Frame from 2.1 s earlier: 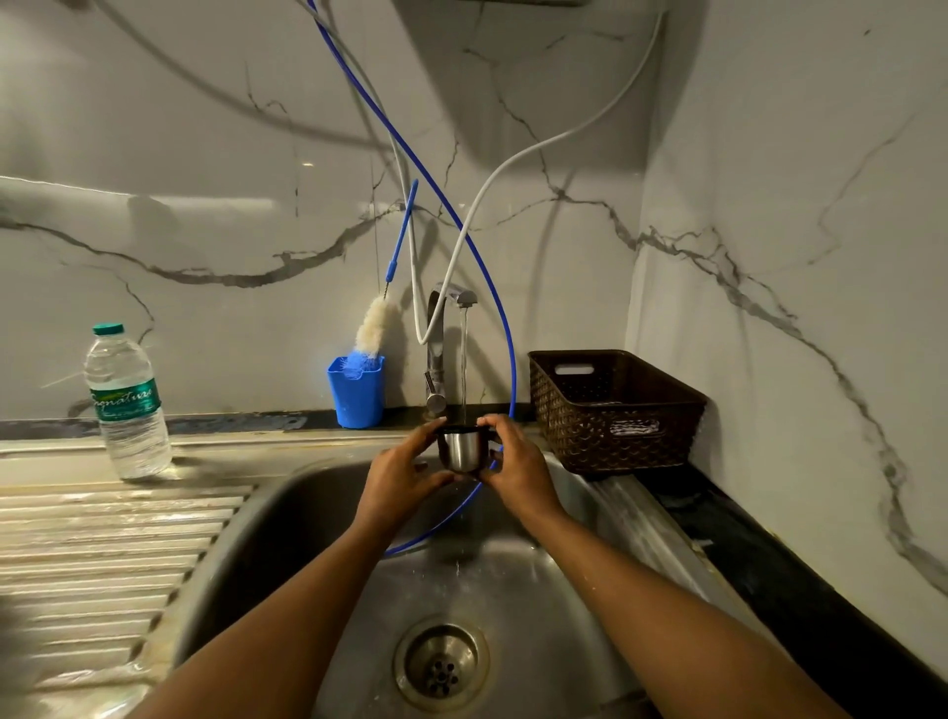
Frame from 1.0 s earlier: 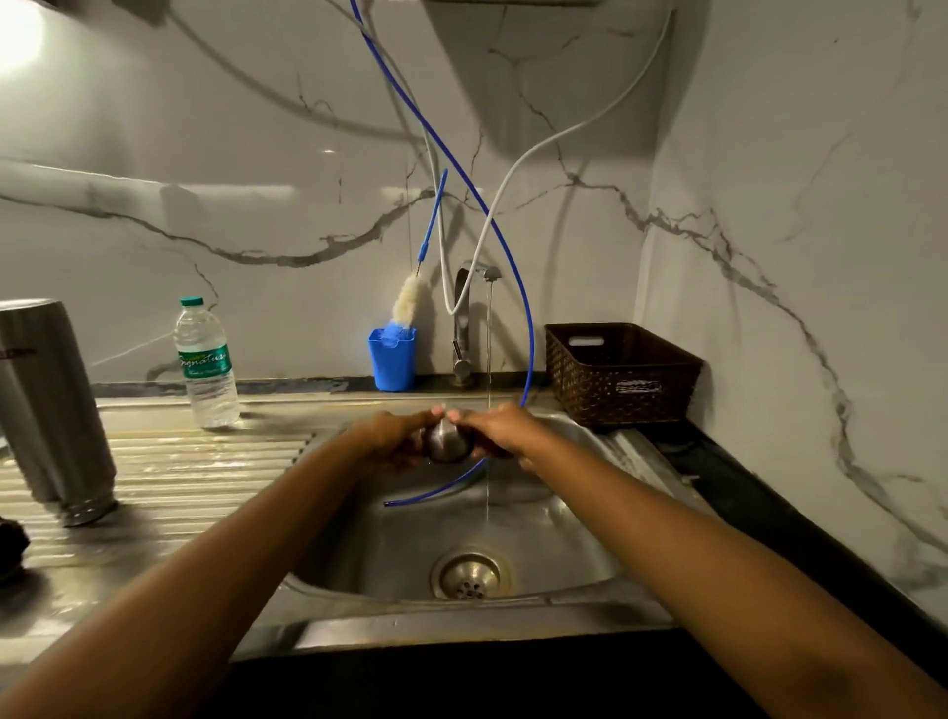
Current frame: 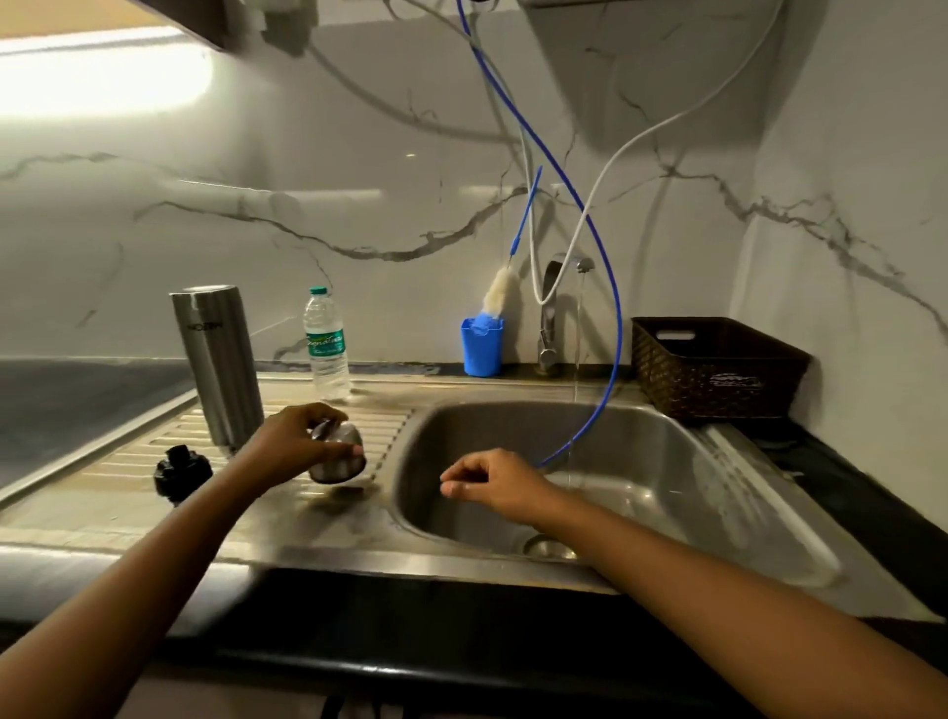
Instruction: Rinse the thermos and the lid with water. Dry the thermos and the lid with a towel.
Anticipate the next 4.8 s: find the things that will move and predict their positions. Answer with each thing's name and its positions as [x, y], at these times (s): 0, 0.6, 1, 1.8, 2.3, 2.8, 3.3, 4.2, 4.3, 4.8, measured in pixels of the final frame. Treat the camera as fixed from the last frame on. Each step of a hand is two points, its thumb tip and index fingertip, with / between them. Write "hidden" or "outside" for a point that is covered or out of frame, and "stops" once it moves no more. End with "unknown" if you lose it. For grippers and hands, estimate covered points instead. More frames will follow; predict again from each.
steel thermos cup lid: [336, 452] [290, 475] stops
purple checkered towel: hidden hidden hidden hidden hidden hidden [711, 356] [706, 358] [724, 336] [814, 349]
brown plastic basket: [715, 368] [715, 368] [715, 368] [715, 368] [715, 368] [714, 369] [706, 354] [735, 346] [734, 345] [718, 370]
left hand: [360, 449]/[346, 418] [408, 439]/[401, 401] [458, 466]/[433, 424] [461, 422]/[459, 422] [495, 521]/[511, 442] [596, 449]/[584, 428] [684, 384]/[677, 364] [693, 387]/[681, 350] [688, 385]/[678, 348] [700, 353]/[684, 352]
right hand: [442, 487]/[440, 480] [429, 531]/[421, 507] [510, 426]/[508, 398] [530, 402]/[524, 401] [587, 513]/[552, 457] [696, 381]/[697, 341] [708, 378]/[700, 372] [715, 358]/[740, 353] [735, 339]/[751, 325] [811, 354]/[825, 346]

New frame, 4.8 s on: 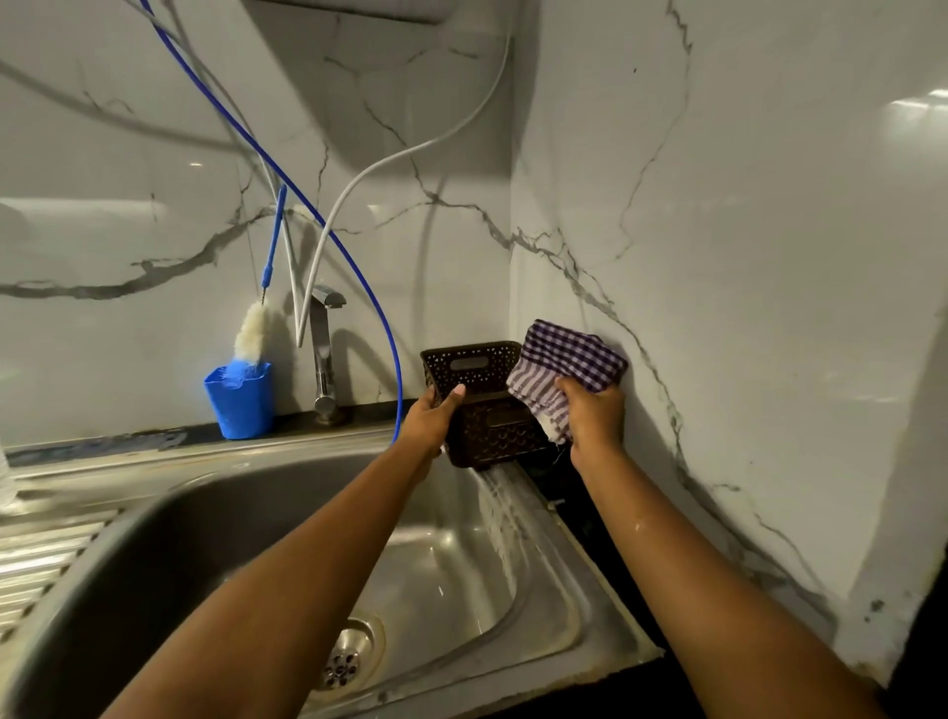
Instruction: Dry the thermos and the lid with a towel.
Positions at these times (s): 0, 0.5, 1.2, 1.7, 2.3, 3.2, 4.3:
black thermos stopper: outside outside outside outside outside [185, 569] [240, 483]
purple checkered towel: [560, 374] [552, 383] [334, 449] [180, 515] [94, 594] [352, 472] [282, 493]
left hand: [465, 388]/[455, 386] [476, 416]/[438, 384] [301, 423]/[302, 410] [107, 506]/[72, 456] outside [218, 587]/[211, 556] [244, 495]/[249, 466]
right hand: [557, 379]/[567, 371] [541, 363]/[575, 358] [330, 449]/[339, 449] [191, 512]/[194, 495] [103, 580]/[126, 543] [357, 459]/[366, 436] [260, 471]/[270, 430]

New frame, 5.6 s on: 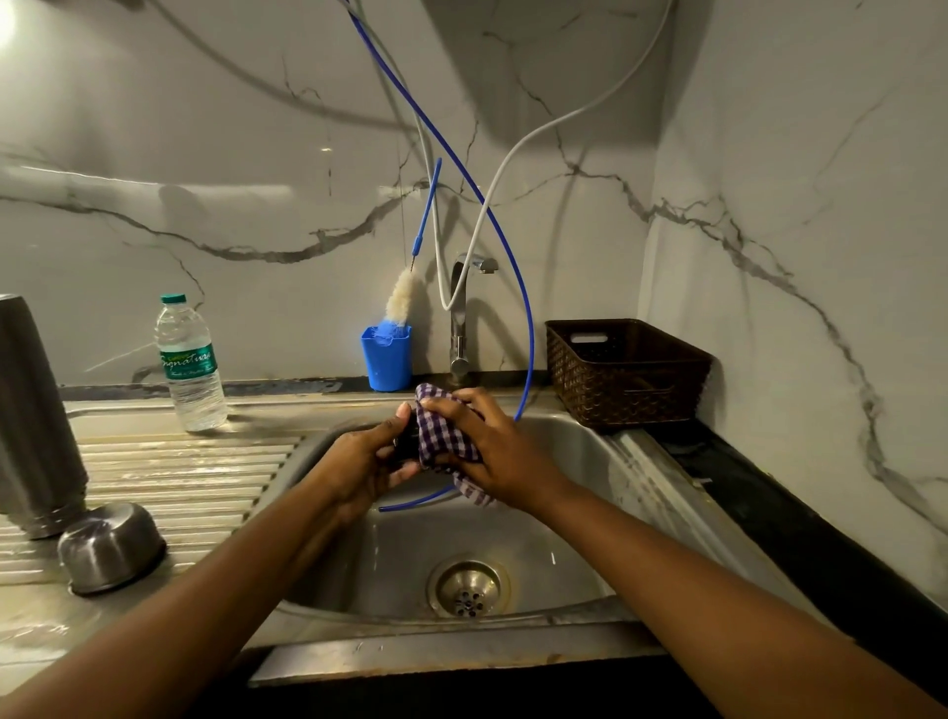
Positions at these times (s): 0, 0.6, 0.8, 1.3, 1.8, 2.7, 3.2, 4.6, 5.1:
black thermos stopper: [407, 439] [408, 441] [406, 448] [418, 425] [424, 438] [424, 442] [434, 426] stops
purple checkered towel: [446, 437] [444, 443] [445, 451] [480, 424] [465, 429] [468, 448] stops
left hand: [408, 408]/[424, 418] [410, 409]/[422, 419] [408, 411]/[418, 424] [405, 418]/[410, 410] [415, 428]/[425, 422] [414, 410]/[424, 422] [443, 452]/[435, 398] [452, 425]/[434, 414] [435, 420]/[432, 418]
right hand: [432, 456]/[426, 392] [433, 460]/[424, 390] [435, 456]/[426, 396] [482, 409]/[487, 374] [458, 426]/[457, 392] [449, 457]/[447, 391] [464, 427]/[467, 392] [460, 434]/[468, 381] [460, 437]/[466, 384]

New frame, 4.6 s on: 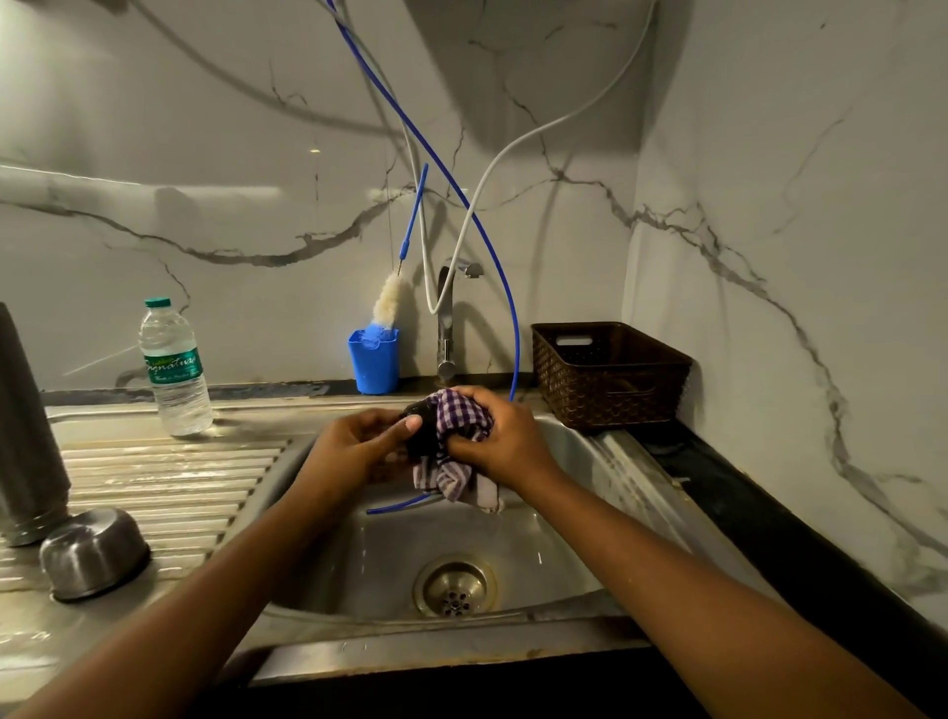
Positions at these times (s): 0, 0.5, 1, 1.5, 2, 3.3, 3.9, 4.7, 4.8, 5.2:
left hand: [435, 429]/[418, 418] [419, 424]/[417, 422] [438, 447]/[426, 415] [418, 430]/[423, 429] [400, 432]/[409, 435] [398, 429]/[406, 430] [423, 445]/[421, 424] [408, 427]/[413, 429] [411, 433]/[406, 414] [408, 437]/[414, 432]
right hand: [444, 437]/[452, 386] [444, 440]/[450, 388] [448, 444]/[453, 391] [448, 445]/[452, 393] [454, 445]/[451, 394] [429, 433]/[434, 408] [450, 404]/[450, 399] [428, 448]/[429, 394] [435, 441]/[432, 409] [426, 465]/[430, 396]

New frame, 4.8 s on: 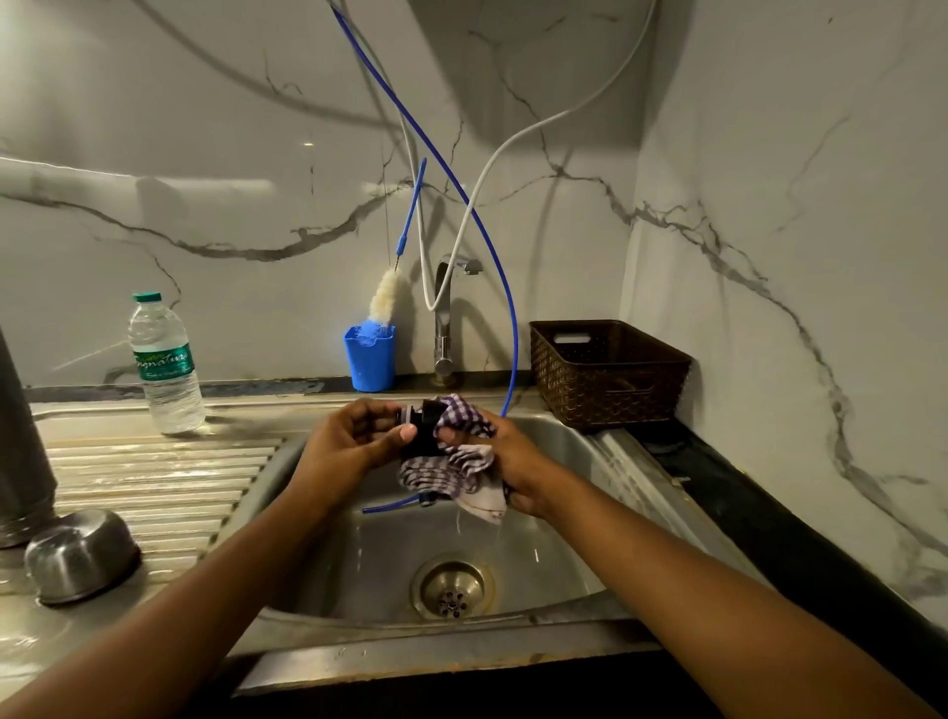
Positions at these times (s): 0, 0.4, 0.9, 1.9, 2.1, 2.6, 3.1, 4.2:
black thermos stopper: [421, 428] [417, 438] [420, 437] [432, 442] [436, 446] [431, 450] [436, 446] [421, 468]
purple checkered towel: [458, 460] [451, 449] [451, 459] [476, 448] [479, 452] [477, 465] [478, 443] [455, 455]
left hand: [409, 431]/[405, 412] [407, 436]/[413, 430] [409, 439]/[410, 424] [412, 448]/[416, 443] [418, 450]/[420, 447] [411, 449]/[414, 448] [416, 439]/[418, 454] [438, 485]/[431, 450]
right hand: [435, 439]/[431, 407] [425, 463]/[429, 393] [431, 465]/[431, 402] [462, 437]/[459, 408] [460, 443]/[464, 426] [452, 449]/[464, 441] [467, 428]/[471, 394] [451, 446]/[438, 418]

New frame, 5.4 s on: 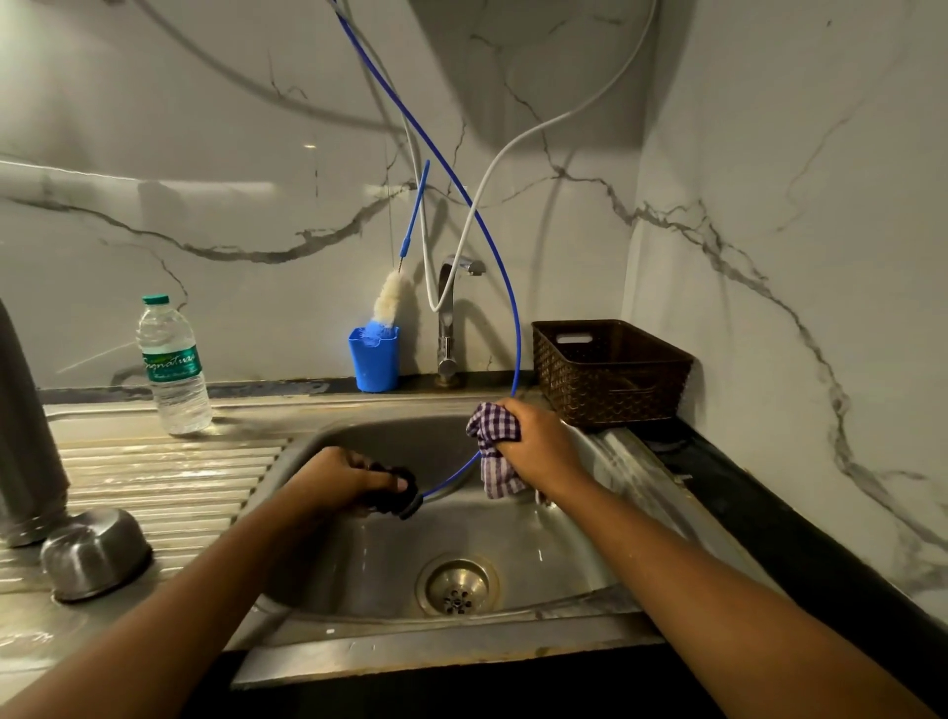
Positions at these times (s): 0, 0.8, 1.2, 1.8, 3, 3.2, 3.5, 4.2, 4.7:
black thermos stopper: [393, 491] [428, 436] [426, 445] [423, 435] [421, 426] [421, 417] [419, 430] [421, 424] [418, 418]
purple checkered towel: [495, 445] [469, 447] [455, 434] [460, 442] [456, 442] [462, 440] [457, 455] [460, 438] [485, 408]
left hand: [402, 486]/[384, 483] [446, 460]/[429, 413] [431, 431]/[436, 437] [437, 456]/[424, 415] [425, 426]/[423, 428] [435, 445]/[419, 391] [428, 434]/[417, 416] [435, 445]/[423, 406] [415, 425]/[415, 413]
right hand: [493, 433]/[490, 399] [452, 402]/[447, 397] [442, 416]/[450, 381] [448, 410]/[448, 379] [435, 434]/[441, 382] [442, 424]/[448, 384] [434, 443]/[439, 396] [433, 436]/[441, 379] [482, 406]/[479, 357]

